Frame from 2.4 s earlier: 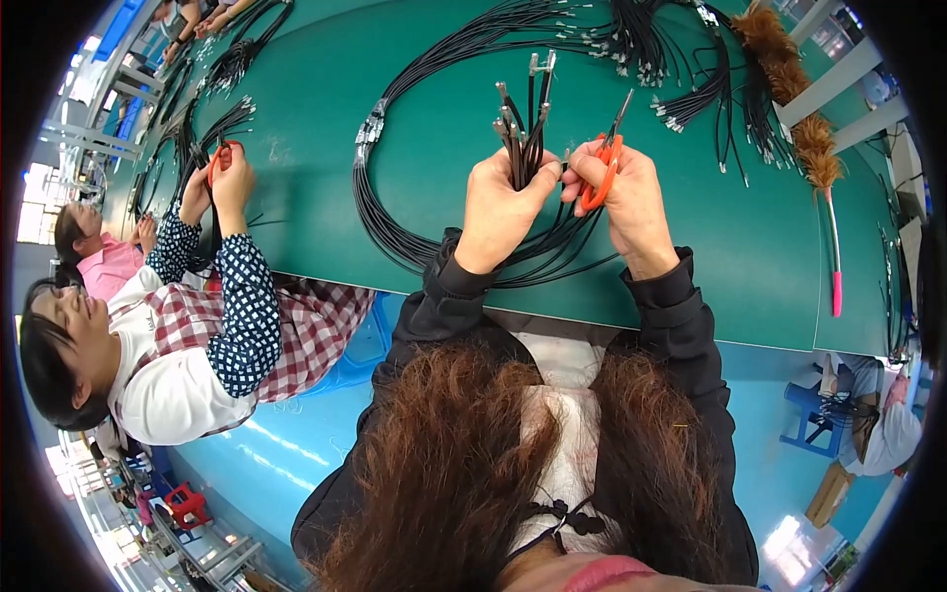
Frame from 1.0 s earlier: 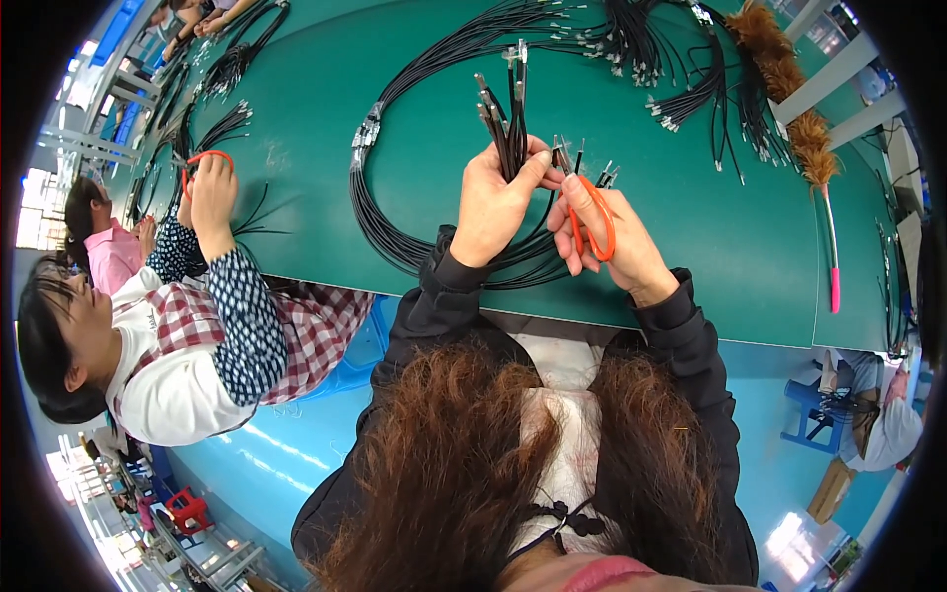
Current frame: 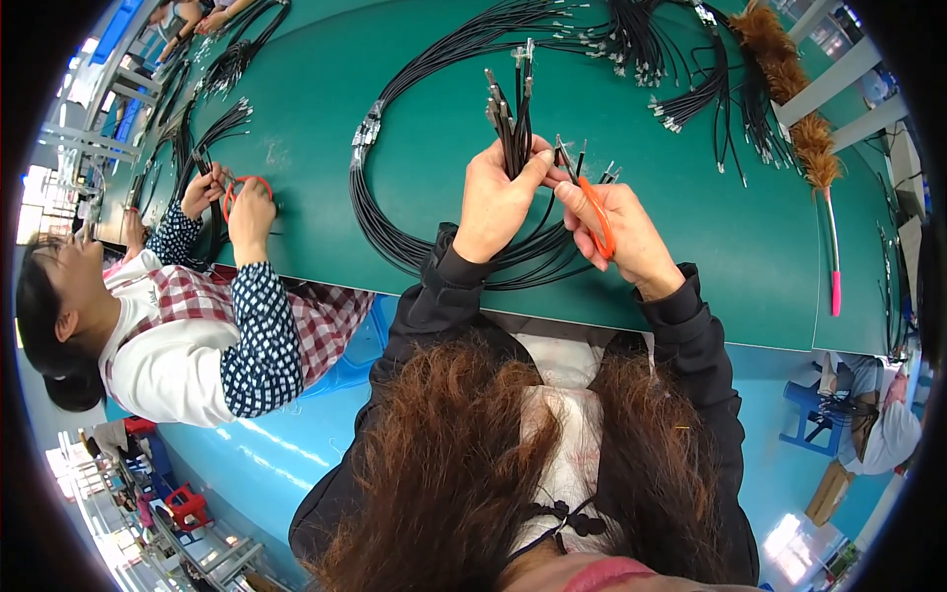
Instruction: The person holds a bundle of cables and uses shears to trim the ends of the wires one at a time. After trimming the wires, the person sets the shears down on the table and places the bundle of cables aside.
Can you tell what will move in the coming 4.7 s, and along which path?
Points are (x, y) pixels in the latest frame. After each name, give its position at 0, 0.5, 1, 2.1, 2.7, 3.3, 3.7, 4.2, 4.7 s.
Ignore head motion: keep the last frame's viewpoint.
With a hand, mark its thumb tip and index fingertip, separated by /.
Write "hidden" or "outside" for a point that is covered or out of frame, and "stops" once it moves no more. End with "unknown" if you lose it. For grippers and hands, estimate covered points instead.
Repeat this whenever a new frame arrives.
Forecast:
orange-handled shears: (586, 201) (585, 217) (588, 225) (635, 188) (619, 126) (608, 161) (596, 193) (594, 205) (605, 169)
bundle of black cables: (515, 148) (504, 158) (513, 166) (529, 143) (536, 160) (495, 147) (486, 157) (485, 159) (502, 170)
left hand: (546, 154)/(550, 153) (533, 163)/(534, 161) (544, 173)/(546, 171) (561, 154)/(562, 147) (567, 174)/(571, 167) (528, 152)/(530, 145) (541, 164)/(536, 145) (535, 163)/(531, 154) (550, 180)/(548, 174)
right hand: (564, 185)/(575, 229) (574, 192)/(572, 248) (569, 205)/(578, 258) (611, 169)/(616, 210) (595, 117)/(585, 119) (575, 158)/(572, 161) (565, 202)/(568, 206) (565, 210)/(574, 214) (570, 175)/(570, 174)

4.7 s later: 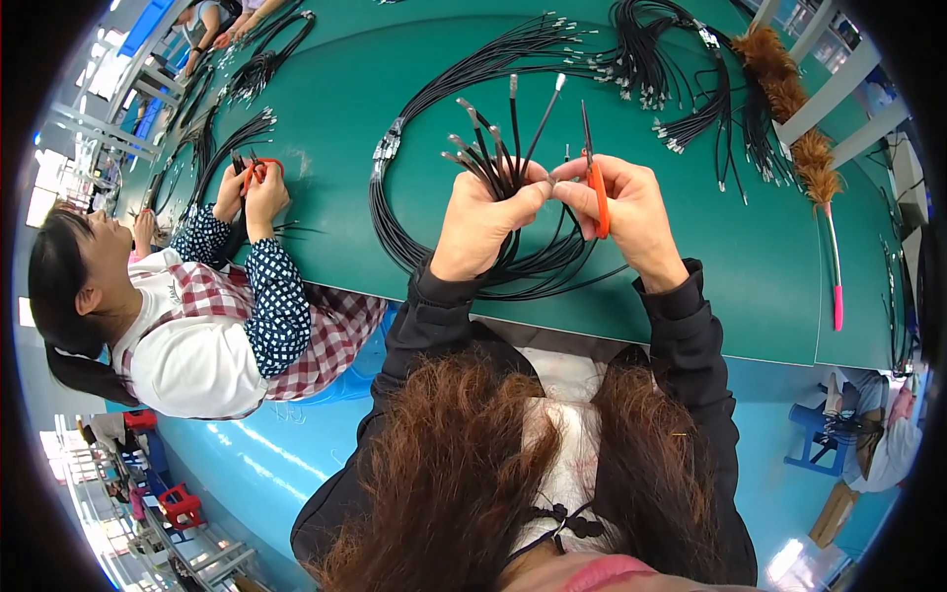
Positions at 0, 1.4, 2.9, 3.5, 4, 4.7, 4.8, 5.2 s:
orange-handled shears: (595, 181) (609, 159) (597, 187) (598, 202) (594, 191) (593, 174) stops
bundle of black cables: (503, 179) (516, 172) (509, 170) (525, 166) (493, 167) (503, 178) stops
left hand: (544, 190)/(544, 184) (553, 185)/(553, 179) (548, 179)/(547, 172) (558, 176)/(556, 187) (532, 167)/(541, 163) (543, 184)/(544, 183) stops
right hand: (563, 185)/(564, 185) (584, 159)/(576, 167) (568, 191)/(569, 195) (568, 213)/(570, 216) (562, 194)/(563, 194) (559, 184)/(557, 177) (558, 182)/(556, 176) (568, 183)/(563, 183)

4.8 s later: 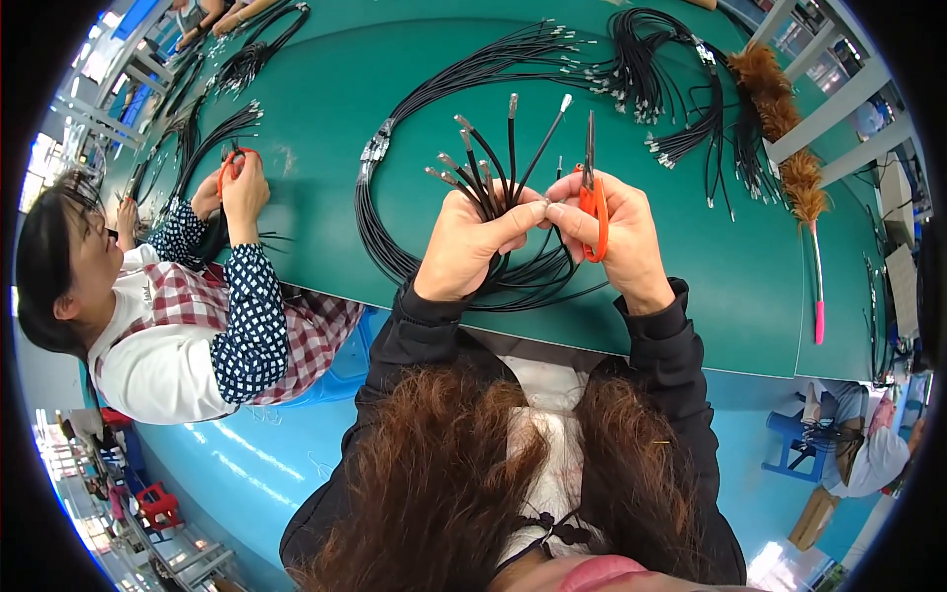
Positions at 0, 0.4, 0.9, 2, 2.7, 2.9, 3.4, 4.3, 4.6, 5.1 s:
orange-handled shears: (592, 197) (593, 195) (599, 194) (593, 213) (599, 218) (600, 219) (597, 214) (625, 152) (604, 183) (588, 218)
bundle of black cables: (497, 201) (500, 205) (500, 201) (509, 197) (496, 200) (497, 202) (512, 197) (528, 162) (520, 166) (508, 195)
left hand: (538, 208)/(540, 205) (537, 210)/(539, 207) (536, 203)/(539, 200) (545, 208)/(547, 199) (541, 204)/(542, 198) (543, 202)/(546, 190) (552, 198)/(550, 201) (563, 167)/(564, 170) (557, 167)/(559, 168) (551, 192)/(553, 192)
right hand: (554, 206)/(553, 198) (565, 207)/(560, 207) (564, 193)/(556, 195) (564, 222)/(562, 220) unknown

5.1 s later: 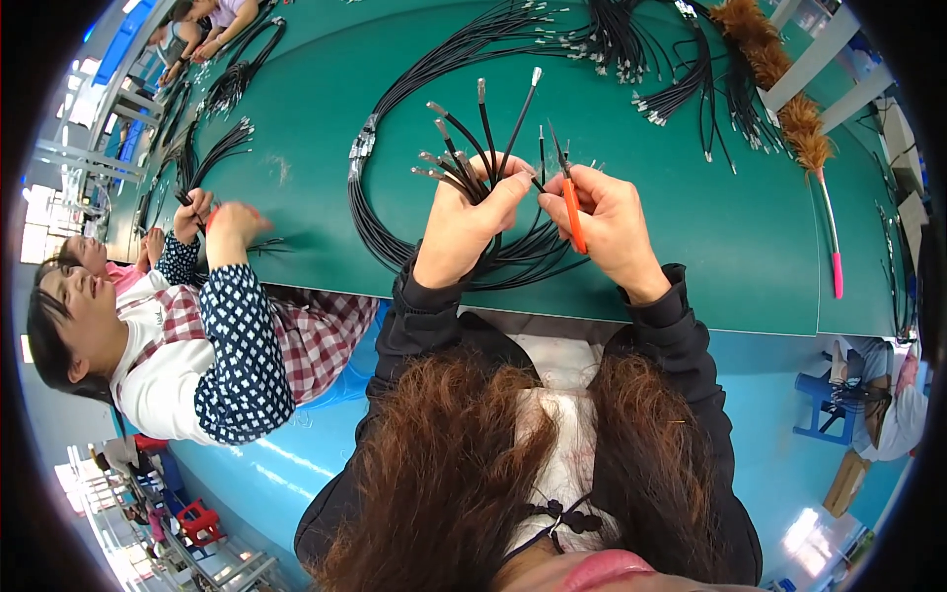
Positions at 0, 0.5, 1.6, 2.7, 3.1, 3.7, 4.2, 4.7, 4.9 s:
orange-handled shears: (570, 198) (555, 211) (586, 191) (580, 185) (586, 183) (583, 182) (588, 186) (600, 150) (613, 155)
bundle of black cables: (479, 185) (481, 183) (481, 184) (507, 185) (461, 164) (493, 163) (488, 164) (512, 141) (543, 156)
left hand: (525, 176)/(528, 175) (520, 182)/(524, 186) (535, 185)/(525, 171) (534, 180)/(529, 180) (504, 154)/(520, 161) (535, 175)/(537, 181) (528, 166)/(536, 174) (553, 155)/(553, 162) (571, 165)/(572, 172)
right hand: (545, 199)/(551, 197) (547, 207)/(559, 195) (552, 192)/(555, 197) (549, 182)/(553, 187) (553, 181)/(559, 185) (553, 180)/(558, 182) (557, 184)/(563, 186) (570, 150)/(564, 151) (583, 153)/(578, 154)

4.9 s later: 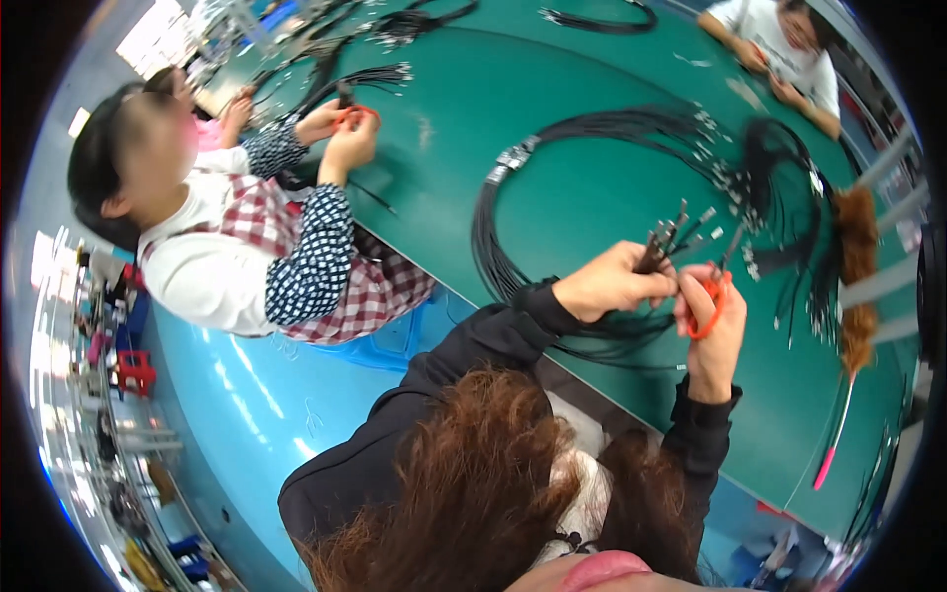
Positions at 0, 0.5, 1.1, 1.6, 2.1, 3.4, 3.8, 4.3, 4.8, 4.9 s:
orange-handled shears: (713, 289) (711, 247) (709, 242) (701, 238) (710, 239) (668, 274) (670, 276) (688, 291) stops
bundle of black cables: (653, 258) (625, 195) (638, 218) (633, 214) (630, 199) (631, 202) (633, 203) (638, 207) stops
left hand: (673, 279)/(669, 286) (652, 232)/(653, 233) (660, 238)/(664, 239) (657, 236)/(659, 236) (654, 223)/(655, 227) (655, 222)/(656, 228) (657, 222)/(657, 228) (662, 227)/(662, 236) stops
right hand: (689, 273)/(683, 271) (690, 235)/(683, 239) (685, 240)/(675, 242) (676, 236)/(673, 242) (689, 233)/(679, 250) (668, 248)/(638, 291) (665, 250)/(644, 294) (689, 269)/(661, 312) (682, 267)/(665, 312) (681, 265)/(667, 310)

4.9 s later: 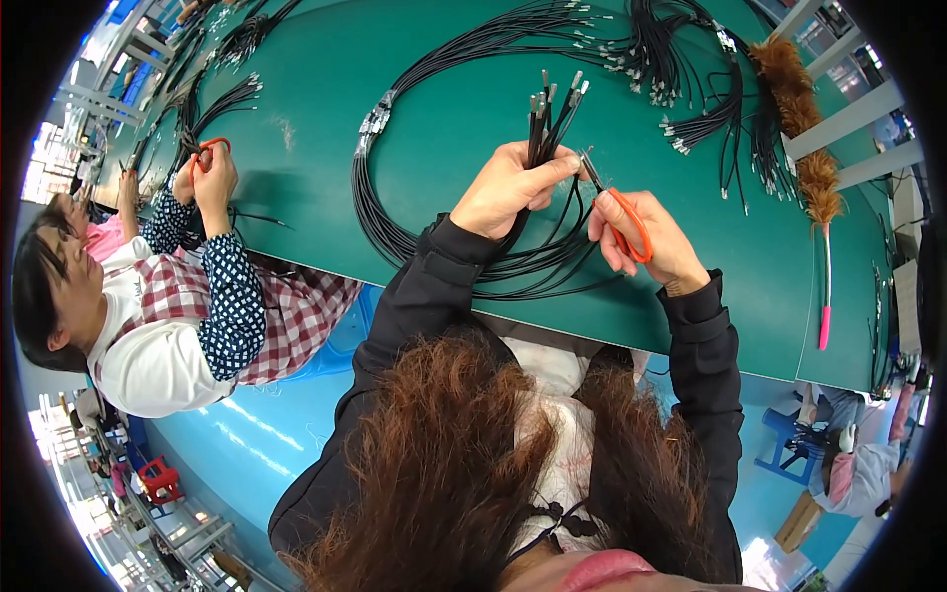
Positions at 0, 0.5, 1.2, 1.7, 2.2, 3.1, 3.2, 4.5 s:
orange-handled shears: (616, 210) (603, 191) (624, 168) (605, 146) (578, 191) (579, 197) (579, 198) (579, 133)
bundle of black cables: (542, 145) (530, 133) (528, 138) (517, 145) (494, 143) (499, 158) (503, 159) (500, 136)
left hand: (574, 161)/(575, 167) (562, 146)/(565, 151) (556, 146)/(562, 152) (550, 156)/(565, 173) (540, 156)/(542, 147) (542, 162)/(544, 159) (544, 165)/(545, 161) (532, 144)/(530, 145)
right hand: (601, 192)/(601, 242) (584, 179)/(595, 225) (596, 156)/(588, 164) (576, 133)/(571, 142) (549, 194)/(557, 201) (558, 197)/(568, 205) (557, 198)/(569, 205) (553, 127)/(549, 135)

